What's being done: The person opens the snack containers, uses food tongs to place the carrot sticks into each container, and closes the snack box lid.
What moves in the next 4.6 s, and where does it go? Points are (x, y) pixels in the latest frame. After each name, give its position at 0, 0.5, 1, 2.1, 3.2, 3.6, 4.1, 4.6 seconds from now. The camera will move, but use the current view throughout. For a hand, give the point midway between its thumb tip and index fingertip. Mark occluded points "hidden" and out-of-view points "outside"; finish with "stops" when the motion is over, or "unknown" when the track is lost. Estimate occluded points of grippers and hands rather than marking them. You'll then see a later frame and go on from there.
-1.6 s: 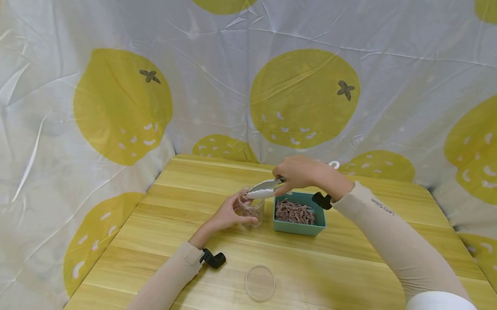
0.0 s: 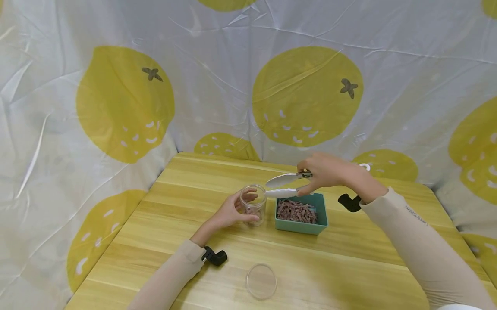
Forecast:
metal tongs with white tips: (295, 178) (310, 191) (314, 196) (312, 202) (316, 203) (321, 200) (322, 197) (312, 182)
bunch of pinkish-brown food sticks: hidden hidden hidden hidden (290, 203) (294, 199) (292, 196) (280, 182)
right hand: (295, 187) (310, 200) (315, 206) (313, 209) (319, 210) (325, 208) (326, 206) (316, 193)

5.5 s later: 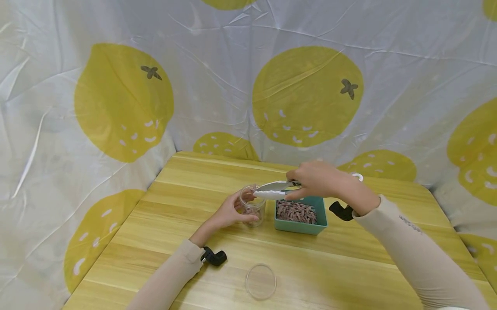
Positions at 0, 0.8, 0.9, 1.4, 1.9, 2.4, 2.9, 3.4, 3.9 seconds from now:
metal tongs with white tips: (282, 188) (277, 185) (277, 185) (293, 178) (311, 192) (310, 198) stops
right hand: (286, 195) (279, 192) (280, 192) (294, 186) (310, 202) (311, 206) (308, 204) (307, 203) (310, 206)

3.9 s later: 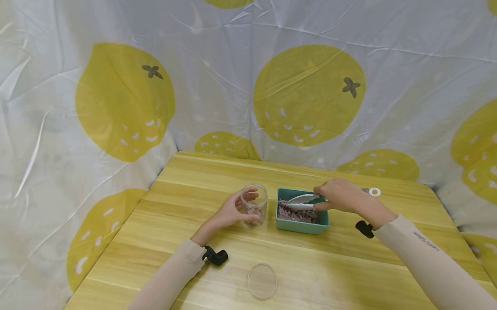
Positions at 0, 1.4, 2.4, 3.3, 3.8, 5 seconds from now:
metal tongs with white tips: (310, 199) (306, 180) (279, 184) (267, 188) (270, 184) (309, 193)
bunch of pinkish-brown food sticks: (285, 205) (273, 183) (250, 192) (247, 199) hidden hidden
right hand: (312, 206) (306, 189) (281, 192) (271, 193) (273, 191) (310, 202)

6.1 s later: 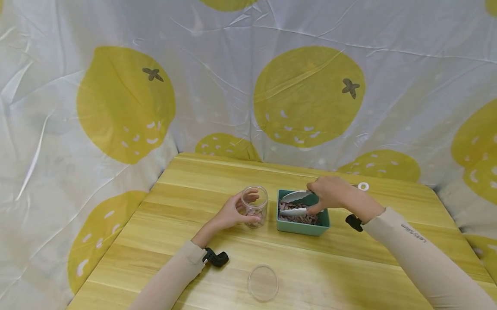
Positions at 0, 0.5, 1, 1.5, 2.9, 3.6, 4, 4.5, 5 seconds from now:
metal tongs with white tips: (304, 196) (303, 202) (302, 204) (305, 204) (318, 198) (320, 187) (309, 176) (289, 175) (280, 181)
bunch of pinkish-brown food sticks: hidden hidden hidden (282, 206) (289, 200) (289, 191) (278, 183) (258, 183) (251, 191)
right hand: (304, 204) (304, 207) (304, 208) (305, 207) (320, 205) (321, 193) (313, 184) (294, 182) (283, 187)

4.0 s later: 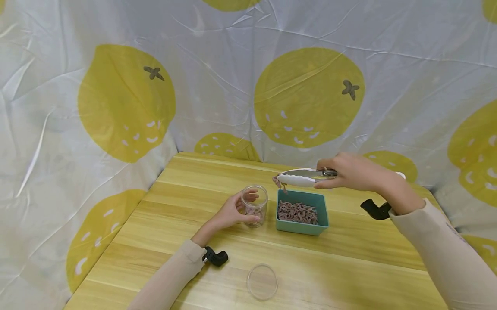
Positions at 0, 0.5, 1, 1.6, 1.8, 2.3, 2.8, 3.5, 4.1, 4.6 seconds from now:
metal tongs with white tips: (310, 176) (290, 174) (281, 180) (279, 185) (279, 186) (274, 187) (273, 184) (301, 183) (310, 200) (306, 205)
bunch of pinkish-brown food sticks: (279, 183) (259, 183) (251, 191) (251, 195) (251, 196) (250, 199) hidden hidden hidden hidden
right hand: (313, 184) (295, 182) (284, 187) (280, 191) (280, 192) (276, 191) (276, 190) (304, 192) (309, 205) (305, 209)

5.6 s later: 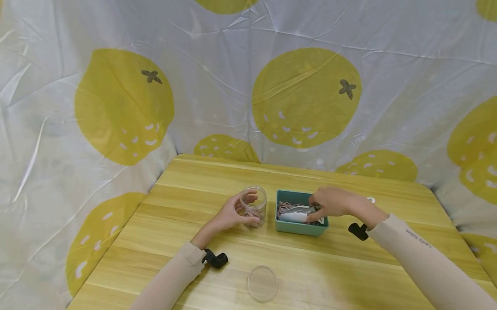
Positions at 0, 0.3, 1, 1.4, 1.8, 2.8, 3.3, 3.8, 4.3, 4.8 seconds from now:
metal tongs with white tips: (304, 213) (305, 212) (311, 204) (315, 194) (309, 183) (282, 188) (279, 188) (279, 187) (286, 182) (312, 191)
bunch of pinkish-brown food sticks: hidden hidden (285, 208) (285, 197) (279, 187) (252, 195) (250, 197) (249, 199) hidden hidden
right hand: (307, 219) (307, 219) (316, 210) (320, 201) (314, 191) (286, 195) (280, 195) (279, 193) (288, 190) (312, 198)

